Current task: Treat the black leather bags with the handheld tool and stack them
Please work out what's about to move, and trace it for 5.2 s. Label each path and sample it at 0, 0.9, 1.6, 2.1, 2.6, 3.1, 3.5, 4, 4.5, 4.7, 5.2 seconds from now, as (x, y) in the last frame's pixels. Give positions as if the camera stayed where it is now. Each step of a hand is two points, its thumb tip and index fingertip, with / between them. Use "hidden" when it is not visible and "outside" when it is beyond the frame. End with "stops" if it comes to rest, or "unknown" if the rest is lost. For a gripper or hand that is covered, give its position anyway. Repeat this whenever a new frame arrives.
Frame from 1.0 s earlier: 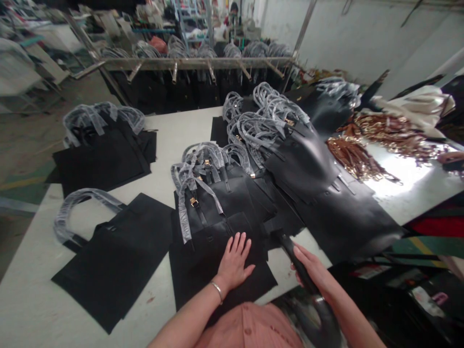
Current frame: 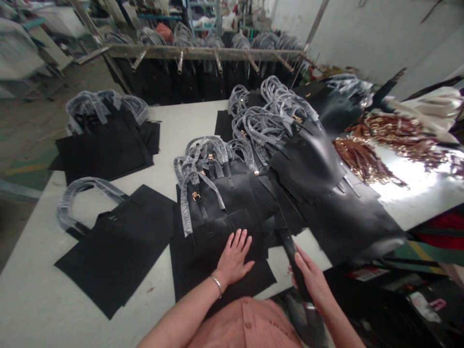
black handheld trimmer tool: (296, 266) hidden (275, 246) (250, 251) (246, 250) (236, 244) (227, 246) (227, 242) (226, 247) (224, 253) (226, 253)
left hand: (254, 262)/(252, 238) (265, 271)/(262, 246) (263, 270)/(262, 243) (266, 270)/(263, 244) (267, 269)/(265, 246) (209, 239)/(209, 232) (202, 220)/(205, 224) (200, 218)/(203, 222) (195, 238)/(193, 231) (196, 239)/(192, 231) (195, 239)/(189, 231)

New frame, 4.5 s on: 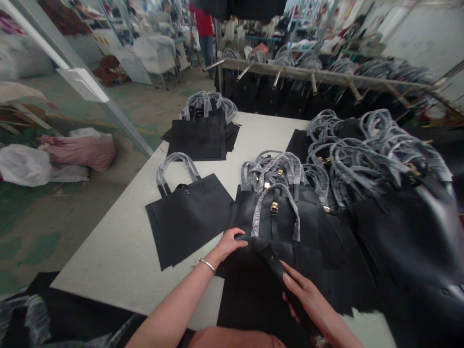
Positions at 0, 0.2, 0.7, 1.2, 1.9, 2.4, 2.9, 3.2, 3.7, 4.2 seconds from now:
black handheld trimmer tool: (281, 275) (276, 279) (279, 280) (268, 274) (264, 266) (298, 280) (301, 294) (305, 287) (345, 298) (409, 340)
black leather bag with wrapped handles: (265, 285) (264, 287) (265, 290) (264, 292) (267, 291) (275, 291) (278, 295) (279, 293) (277, 267) (333, 301)
left hand: (246, 244)/(245, 236) (245, 245)/(243, 235) (245, 244)/(241, 234) (241, 245)/(239, 238) (250, 250)/(249, 240) (258, 254)/(254, 245) (266, 257)/(262, 250) (267, 258)/(263, 250) (293, 241)/(303, 219) (345, 262)/(341, 252)
right hand: (284, 274)/(280, 262) (275, 271)/(272, 262) (282, 278)/(279, 267) (270, 271)/(266, 258) (261, 255)/(257, 244) (295, 270)/(291, 258) (301, 283)/(295, 269) (306, 277)/(302, 263) (347, 289)/(342, 275) (415, 332)/(409, 318)

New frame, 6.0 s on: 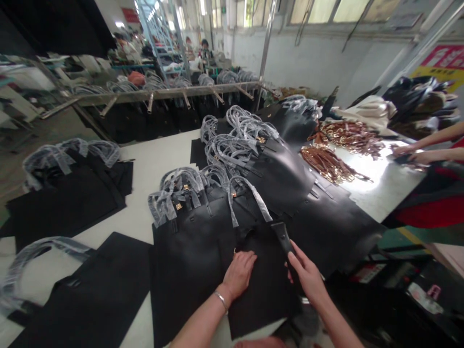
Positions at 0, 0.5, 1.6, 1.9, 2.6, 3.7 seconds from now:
black handheld trimmer tool: (289, 255) (282, 265) (272, 279) (272, 282) (278, 266) (254, 271)
black leather bag with wrapped handles: (260, 276) (259, 278) (262, 276) (262, 276) (262, 276) (74, 329)
left hand: (251, 266)/(257, 257) (240, 252)/(241, 247) (242, 253)/(247, 262) (245, 253)/(248, 265) (233, 235)/(237, 230) (223, 255)/(210, 236)
right hand: (288, 252)/(290, 240) (284, 266)/(282, 252) (273, 273)/(268, 263) (275, 273)/(269, 264) (275, 259)/(275, 250) (251, 265)/(250, 255)

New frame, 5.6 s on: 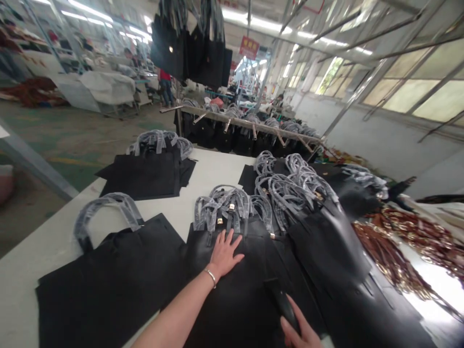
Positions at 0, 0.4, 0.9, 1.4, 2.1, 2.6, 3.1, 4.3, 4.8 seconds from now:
black handheld trimmer tool: hidden (279, 284) (282, 272) (267, 281) (249, 307) (230, 304) (214, 305) (223, 296) (230, 314)
black leather bag with wrapped handles: (228, 290) (228, 290) (228, 290) (228, 290) (228, 290) (228, 290) (228, 290) (219, 336) (220, 346)
left hand: (241, 254)/(242, 236) (239, 274)/(240, 251) (239, 272)/(241, 250) (249, 285)/(241, 261) (241, 338)/(245, 315) (245, 342)/(248, 338) unknown

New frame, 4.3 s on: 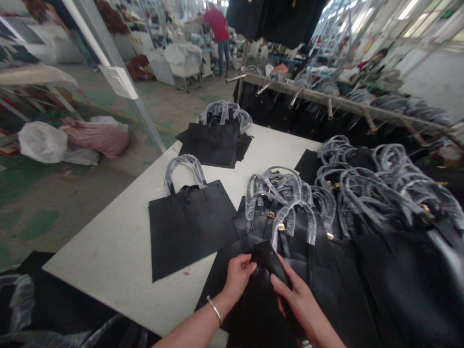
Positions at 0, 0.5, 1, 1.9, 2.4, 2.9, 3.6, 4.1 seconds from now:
black handheld trimmer tool: (276, 271) (277, 288) (278, 288) (292, 285) (305, 301) (321, 320) (314, 333) outside
black leather bag with wrapped handles: (274, 302) (271, 308) (272, 303) (285, 297) (287, 283) (292, 311) outside outside
left hand: (256, 264)/(258, 262) (248, 261)/(251, 267) (251, 264)/(251, 272) (255, 257)/(260, 258) (290, 228)/(288, 229) (270, 260)/(273, 263) (286, 300)/(287, 297) (285, 305)/(281, 292)
right hand: (275, 275)/(277, 257) (272, 289)/(273, 271) (275, 293)/(278, 274) (289, 289)/(291, 270) unknown

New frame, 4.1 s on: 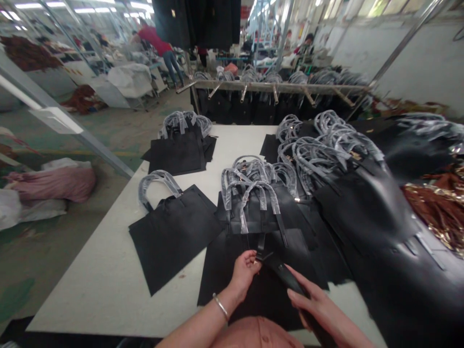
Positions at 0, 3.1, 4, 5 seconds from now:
black handheld trimmer tool: (290, 283) (367, 327) (305, 282) (288, 263)
left hand: (264, 264)/(261, 256) (296, 246)/(296, 236) (270, 279)/(278, 269) (270, 281)/(275, 270)
right hand: (286, 288)/(282, 266) (365, 335)/(372, 316) (300, 280)/(296, 264) (288, 268)/(284, 250)

